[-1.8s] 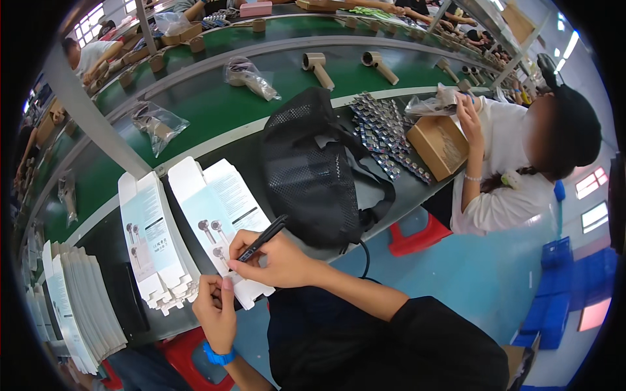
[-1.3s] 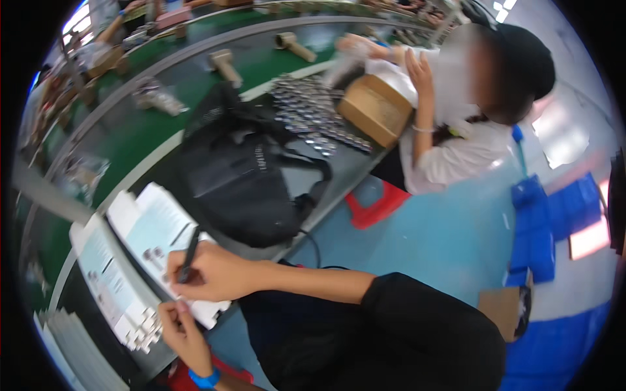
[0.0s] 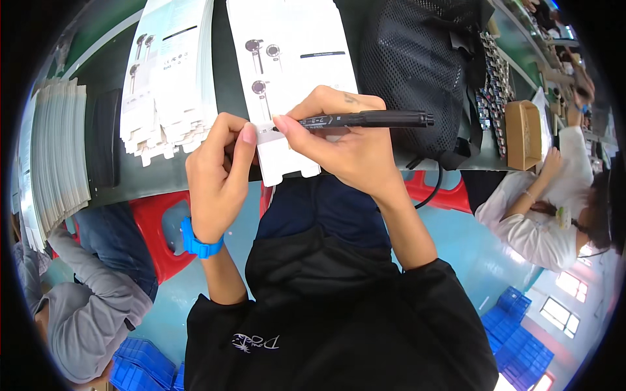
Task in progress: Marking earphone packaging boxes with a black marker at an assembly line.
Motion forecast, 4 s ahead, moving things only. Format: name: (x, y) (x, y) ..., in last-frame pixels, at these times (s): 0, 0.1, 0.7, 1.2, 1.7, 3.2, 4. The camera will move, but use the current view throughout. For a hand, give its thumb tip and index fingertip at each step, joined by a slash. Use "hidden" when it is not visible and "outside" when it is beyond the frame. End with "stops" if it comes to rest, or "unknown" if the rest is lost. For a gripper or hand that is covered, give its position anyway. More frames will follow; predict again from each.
black marker pen: (357, 119) (359, 119) (357, 119) (364, 104) (305, 132) (319, 129) (325, 122)
flat white earphone box: (291, 68) (293, 67) (293, 70) (295, 56) (123, 58) (164, 55) (163, 61)
left hand: (249, 128)/(249, 140) (251, 126)/(249, 138) (252, 125)/(250, 137) (257, 114)/(247, 134) (85, 145)/(94, 143) (204, 30)/(153, 2) (243, 132)/(241, 142)
right hand: (279, 125)/(297, 128) (280, 123)/(297, 126) (281, 126)/(291, 122) (293, 101)/(297, 98) (286, 116)/(295, 83) (310, 112)/(303, 87) (314, 99)/(291, 71)

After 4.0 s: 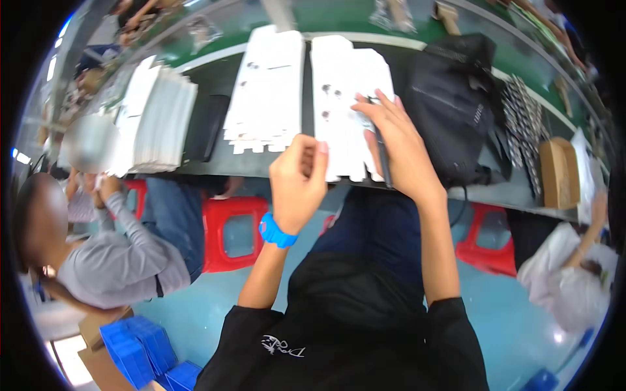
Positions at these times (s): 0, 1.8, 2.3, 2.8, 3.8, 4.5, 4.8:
black marker pen: (380, 149) (394, 139) (395, 137) (415, 144) (381, 167) stops
flat white earphone box: (350, 106) hidden (362, 108) (362, 109) (268, 82) (273, 84) (275, 84)
right hand: (374, 131)/(359, 108) (345, 141)/(358, 145) (346, 137)/(361, 144) (371, 112)/(366, 106) (370, 146)/(370, 127) stops

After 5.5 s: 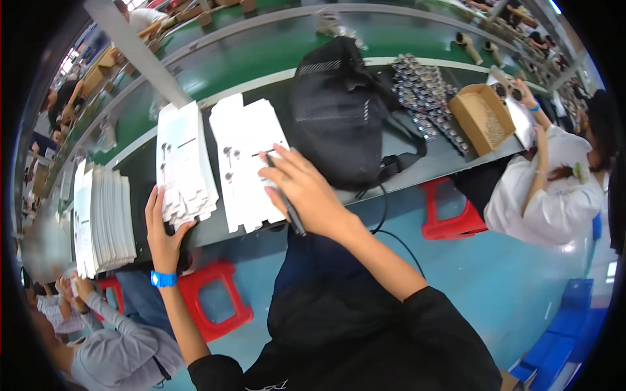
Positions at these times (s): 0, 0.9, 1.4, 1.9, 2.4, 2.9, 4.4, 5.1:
black marker pen: (287, 198) (309, 175) (280, 155) (287, 168) (287, 172) (284, 173) (288, 202) (247, 169)
flat white earphone box: (249, 159) (249, 159) (251, 156) (252, 160) (254, 160) (252, 160) (182, 153) (181, 154)
left hand: (189, 220)/(161, 187) (238, 204)/(240, 213) (239, 196)/(244, 206) (242, 199)/(245, 210) (242, 200)/(245, 210) (240, 201)/(243, 211) (162, 183)/(154, 179) (178, 196)/(174, 187)
right hand: (271, 189)/(265, 172) (267, 166)/(257, 159) (251, 182)/(258, 181) (253, 193)/(262, 193) (252, 196)/(261, 195) (250, 196)/(261, 195) (273, 192)/(265, 173) (252, 155)/(230, 137)

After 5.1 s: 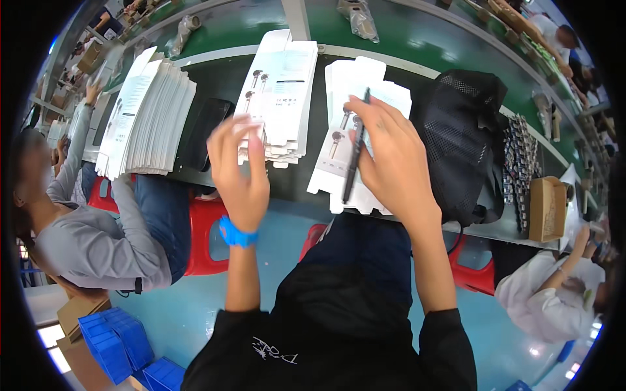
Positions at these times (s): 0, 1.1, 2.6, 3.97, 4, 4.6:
black marker pen: (356, 149) (295, 94) hidden hidden hidden hidden
left hand: (259, 137)/(259, 124) (298, 123)/(287, 129) (391, 269)/(387, 286) (392, 253)/(393, 280) (392, 252)/(394, 279) (397, 271)/(390, 286)
right hand: (366, 137)/(356, 106) (407, 199)/(400, 173) (525, 224)/(527, 226) (503, 235)/(497, 244) (503, 234)/(497, 243) (506, 220)/(499, 231)

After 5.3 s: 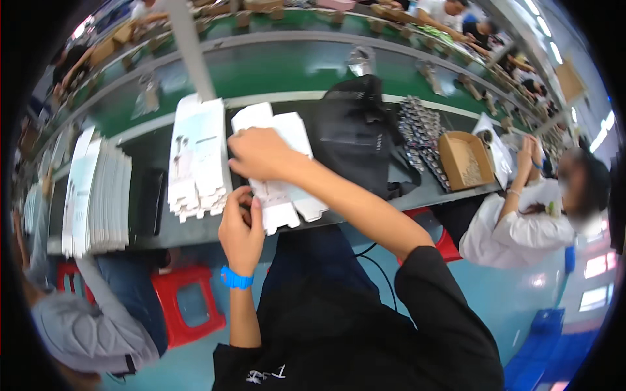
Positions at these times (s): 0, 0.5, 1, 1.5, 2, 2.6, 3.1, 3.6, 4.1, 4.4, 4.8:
black marker pen: hidden hidden hidden (337, 150) (307, 175) (315, 185) (314, 187) (315, 175) (320, 205) (301, 206) (301, 206)
flat white earphone box: (277, 176) (277, 176) (277, 176) (281, 166) (276, 165) (277, 163) (276, 165) (274, 165) (244, 169) (185, 155) (192, 151)
left hand: (255, 201)/(248, 192) (255, 195)/(244, 188) (256, 197)/(247, 190) (255, 195)/(248, 188) (257, 196)/(249, 190) (258, 198)/(251, 190) (257, 197)/(249, 189) (260, 196)/(250, 199) (216, 208)/(216, 217) (155, 178)/(155, 187) (183, 154)/(158, 143)
right hand: (233, 163)/(237, 152) (223, 160)/(221, 155) (230, 143)/(230, 142) (297, 140)/(296, 136) (273, 192)/(278, 190) (277, 194)/(290, 194) (278, 195)/(290, 194) (278, 172)/(278, 176) (301, 187)/(299, 170) (289, 192)/(286, 175) (291, 193)/(287, 179)

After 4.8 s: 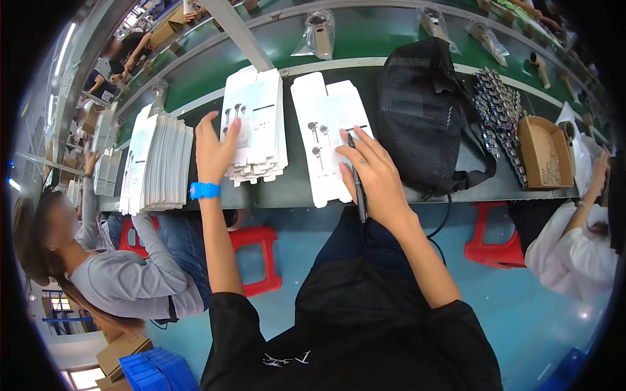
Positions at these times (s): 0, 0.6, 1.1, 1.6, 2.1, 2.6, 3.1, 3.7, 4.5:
left hand: (241, 122)/(217, 113) (274, 103)/(243, 73) (276, 93)/(244, 67) (278, 83)/(238, 63) (260, 177)/(223, 145) (255, 180)/(212, 146) (256, 178)/(216, 145) (251, 175)/(221, 142) (239, 181)/(238, 144)

